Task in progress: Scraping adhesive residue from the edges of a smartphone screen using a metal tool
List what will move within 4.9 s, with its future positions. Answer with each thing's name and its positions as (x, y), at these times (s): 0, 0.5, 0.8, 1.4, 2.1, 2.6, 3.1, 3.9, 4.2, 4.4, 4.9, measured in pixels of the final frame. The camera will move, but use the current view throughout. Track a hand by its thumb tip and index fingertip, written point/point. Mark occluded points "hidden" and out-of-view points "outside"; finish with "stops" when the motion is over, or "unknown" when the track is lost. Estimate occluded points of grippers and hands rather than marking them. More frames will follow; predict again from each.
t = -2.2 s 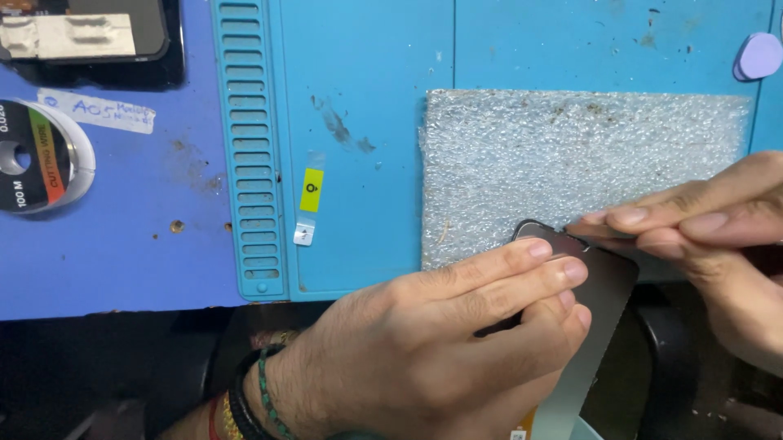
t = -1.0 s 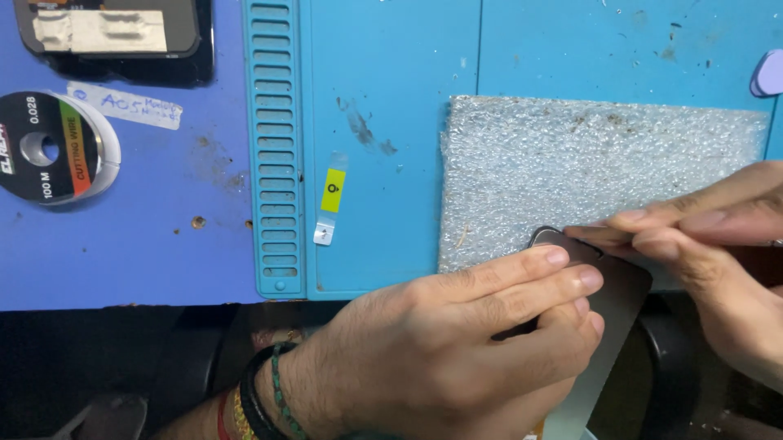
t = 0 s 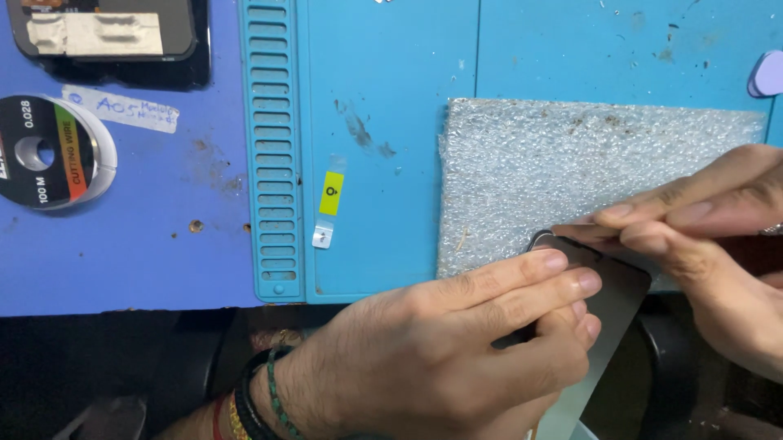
smartphone screen with orange flex cable: (546, 369) (543, 372) (545, 372) (549, 377) (548, 374) (546, 371) (546, 373) (550, 378) (548, 376) (546, 377) (547, 391)
left hand: (575, 344)/(586, 326) (563, 336)/(572, 328) (564, 342)/(576, 332) (559, 340)/(588, 333) (563, 337)/(591, 328) (566, 336)/(587, 326) (561, 339)/(589, 329) (563, 338)/(587, 331) (564, 342)/(590, 328) (564, 342)/(590, 331) (581, 372)/(572, 337)
right hand: (661, 238)/(609, 222) (630, 228)/(575, 220) (632, 233)/(574, 223) (632, 238)/(604, 227) (634, 237)/(601, 228) (609, 222)/(586, 233) (606, 224)/(575, 230) (610, 214)/(592, 230) (609, 210)/(603, 230) (643, 200)/(630, 220) unknown

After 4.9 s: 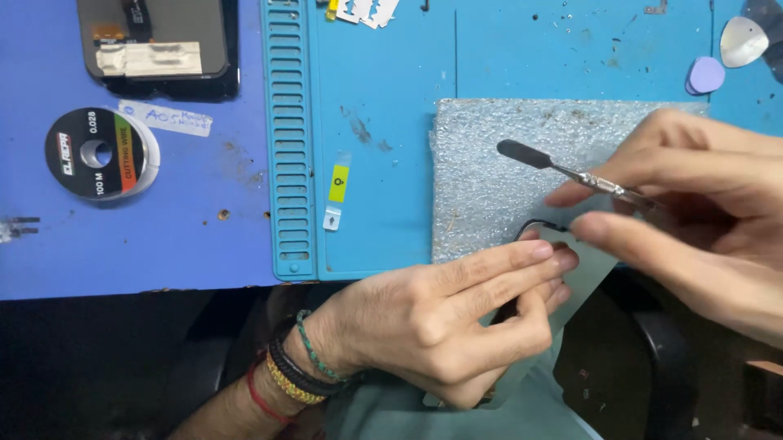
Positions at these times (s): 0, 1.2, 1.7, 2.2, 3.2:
metal spatula tool: hidden (552, 203) (603, 175) (714, 229) (532, 240)
left hand: (548, 320)/(544, 298) (522, 318)/(566, 301) (526, 319)/(562, 306) (532, 326)/(568, 294) (521, 327)/(554, 300)

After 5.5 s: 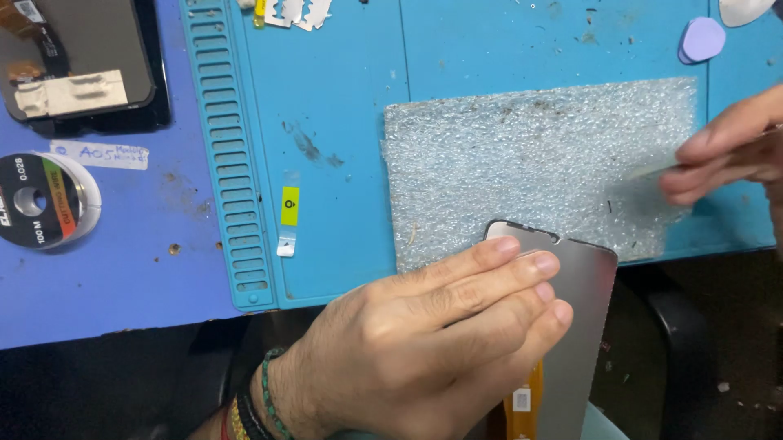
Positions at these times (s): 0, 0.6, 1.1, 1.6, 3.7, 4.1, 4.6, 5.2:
smartphone screen with orange flex cable: (529, 367) (515, 354) (507, 346) (503, 344) hidden (560, 220) (564, 222) (546, 210)
metal spatula tool: (740, 152) (697, 190) (690, 202) (691, 204) outside outside outside outside
left hand: (531, 336)/(560, 316) (521, 337)/(553, 300) (495, 374)/(544, 308) (492, 364)/(543, 303) unknown
right hand: (734, 132)/(684, 147) (649, 186)/(646, 188) (635, 197)/(602, 210) (634, 214)/(585, 215) outside (773, 151)/outside (729, 198)/(689, 190) (733, 252)/(685, 215)

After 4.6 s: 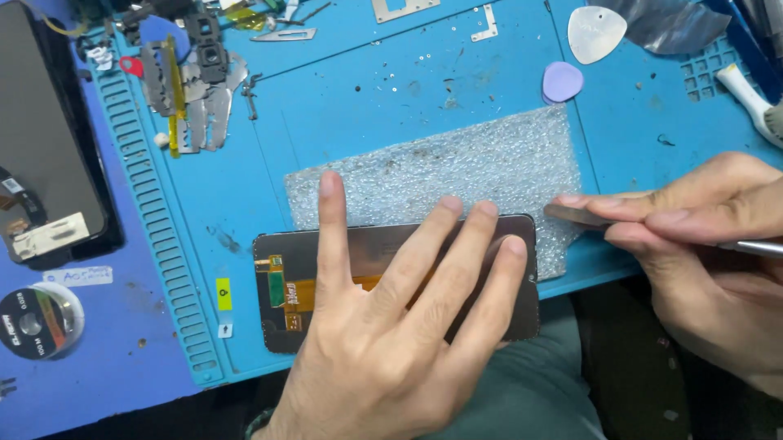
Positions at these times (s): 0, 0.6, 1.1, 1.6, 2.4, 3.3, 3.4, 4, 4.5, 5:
smartphone screen with orange flex cable: (396, 285) (393, 271) stops
metal spatula tool: (710, 241) (680, 260) (675, 260) (675, 254) (676, 245) (681, 244) (684, 244) (679, 242) stops
left hand: (503, 281)/(517, 245) (493, 291)/(516, 239) (486, 277)/(517, 244) (481, 274)/(516, 242) (483, 279)/(516, 244) stops
right hand: (612, 216)/(583, 209) (635, 265)/(589, 233) (630, 247)/(610, 241) (640, 240)/(612, 242) (642, 249)/(600, 233) (650, 239)/(592, 236) (643, 237)/(599, 237) (617, 235)/(582, 233) (626, 240)/(590, 234) (632, 240)/(589, 237)

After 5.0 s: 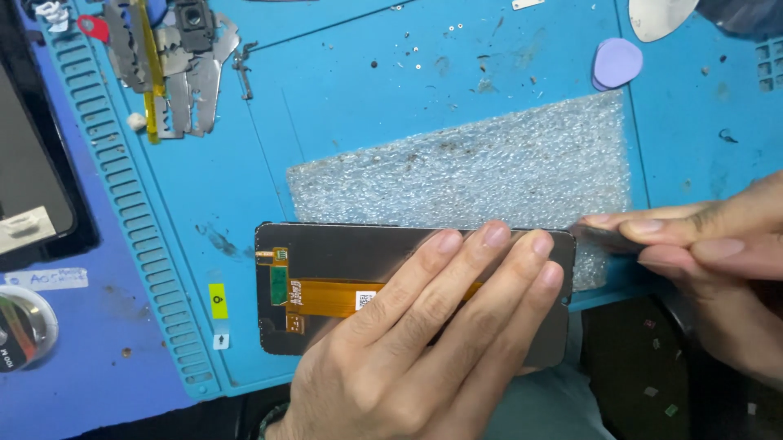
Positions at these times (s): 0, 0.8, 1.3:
smartphone screen with orange flex cable: (415, 295) (421, 320) (412, 323)
metal spatula tool: (724, 258) (709, 219) (689, 228)
left hand: (523, 309)/(558, 269) outside/(531, 248) (567, 435)/(521, 254)
right hand: (675, 252)/(623, 244) (617, 240)/(603, 230) (594, 262)/(586, 234)

